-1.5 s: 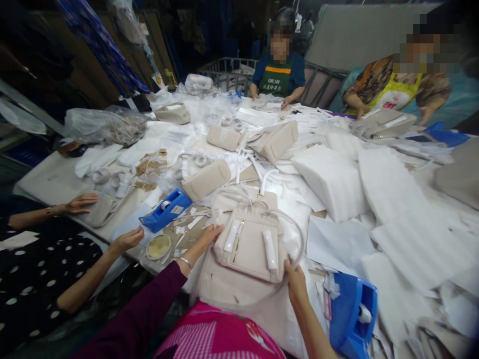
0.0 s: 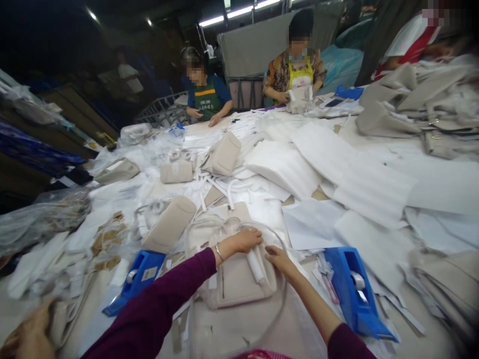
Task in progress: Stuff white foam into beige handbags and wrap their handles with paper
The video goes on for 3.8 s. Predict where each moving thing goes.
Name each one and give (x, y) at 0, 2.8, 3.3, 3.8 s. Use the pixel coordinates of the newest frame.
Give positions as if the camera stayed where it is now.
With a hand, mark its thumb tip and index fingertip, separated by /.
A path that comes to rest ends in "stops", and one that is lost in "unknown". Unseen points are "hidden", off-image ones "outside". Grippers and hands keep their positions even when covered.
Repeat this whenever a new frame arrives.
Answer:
beige handbag: (239, 271) (225, 267) (241, 273) (238, 277)
left hand: (251, 245)/(257, 247) (186, 281)/(198, 278) unknown
right hand: (266, 255)/(263, 250) (248, 259)/(251, 261) (257, 266)/(257, 268) (252, 262)/(255, 266)

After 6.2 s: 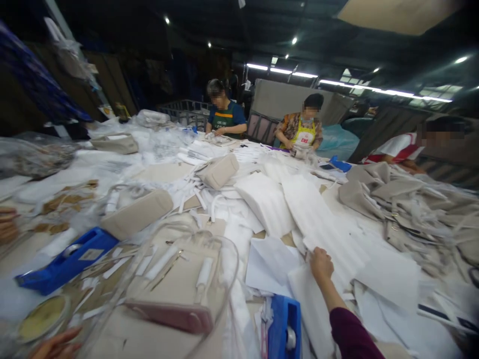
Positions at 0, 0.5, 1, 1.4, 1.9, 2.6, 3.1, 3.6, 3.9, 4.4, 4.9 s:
beige handbag: (176, 281) (179, 293) (181, 279) (178, 280) (190, 289) (188, 291) (178, 290) (172, 292) (175, 293) (187, 298) (186, 299)
white foam sheet: hidden hidden (216, 225) (227, 228) (219, 234) (208, 243) (188, 254) (181, 262) (182, 264) (193, 276) (190, 285)
plastic-wrapped shoulder strap: (235, 264) (235, 264) (235, 264) (235, 264) (235, 264) (235, 264) (235, 264) (235, 264) (235, 264) (235, 264) (226, 247)

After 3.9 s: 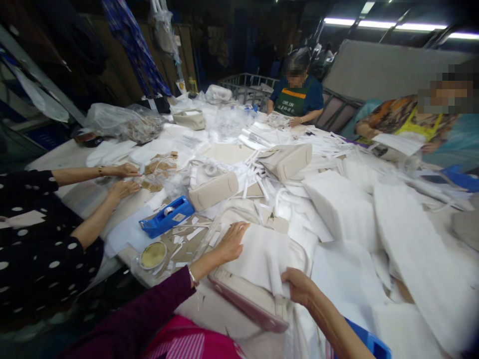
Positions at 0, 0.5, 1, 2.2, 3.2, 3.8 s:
beige handbag: (251, 279) (255, 284) (254, 284) (248, 295) stops
white foam sheet: (258, 255) (260, 266) (257, 273) (257, 281) hidden hidden
plastic-wrapped shoulder strap: (305, 259) (305, 259) (291, 246) (310, 290) (264, 328) (271, 292)
left hand: (242, 247)/(251, 231) (262, 256)/(271, 250) (266, 265)/(274, 254) (278, 261)/(281, 264) (271, 310)/(276, 298) (282, 305)/(280, 287)
right hand: (283, 282)/(276, 270) (284, 265)/(283, 254) (293, 259)/(290, 250) (308, 249)/(303, 234) unknown

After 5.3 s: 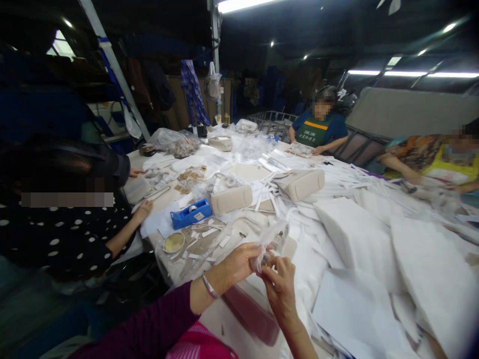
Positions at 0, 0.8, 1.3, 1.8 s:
plastic-wrapped shoulder strap: (266, 255) (284, 238) (277, 244) (276, 248)
left hand: (265, 249)/(273, 250) (279, 237)/(285, 252) (283, 238)/(283, 246) (286, 235)/(285, 246)

